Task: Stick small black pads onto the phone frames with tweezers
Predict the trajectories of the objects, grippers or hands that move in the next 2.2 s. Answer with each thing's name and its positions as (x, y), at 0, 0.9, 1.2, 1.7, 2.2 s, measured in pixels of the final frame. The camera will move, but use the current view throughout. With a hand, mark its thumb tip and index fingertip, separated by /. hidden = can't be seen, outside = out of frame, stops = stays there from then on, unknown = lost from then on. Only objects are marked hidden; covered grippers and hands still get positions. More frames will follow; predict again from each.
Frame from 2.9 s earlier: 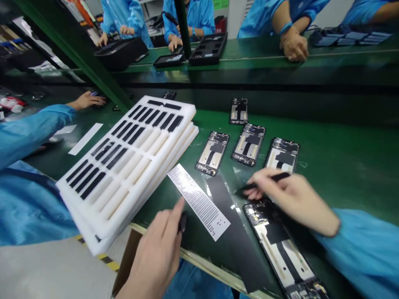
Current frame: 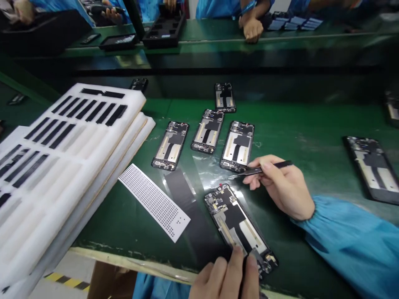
black tweezers: (261, 169) (270, 186) (283, 196) (270, 188) hidden
left hand: (249, 269)/(254, 261) (250, 265)/(256, 255) (226, 265)/(263, 245) (240, 257)/(264, 244) (236, 249)/(264, 244)
right hand: (259, 165)/(250, 172) (267, 173)/(257, 179) (263, 188)/(255, 192) (252, 189)/(253, 195) (241, 196)/(249, 202)

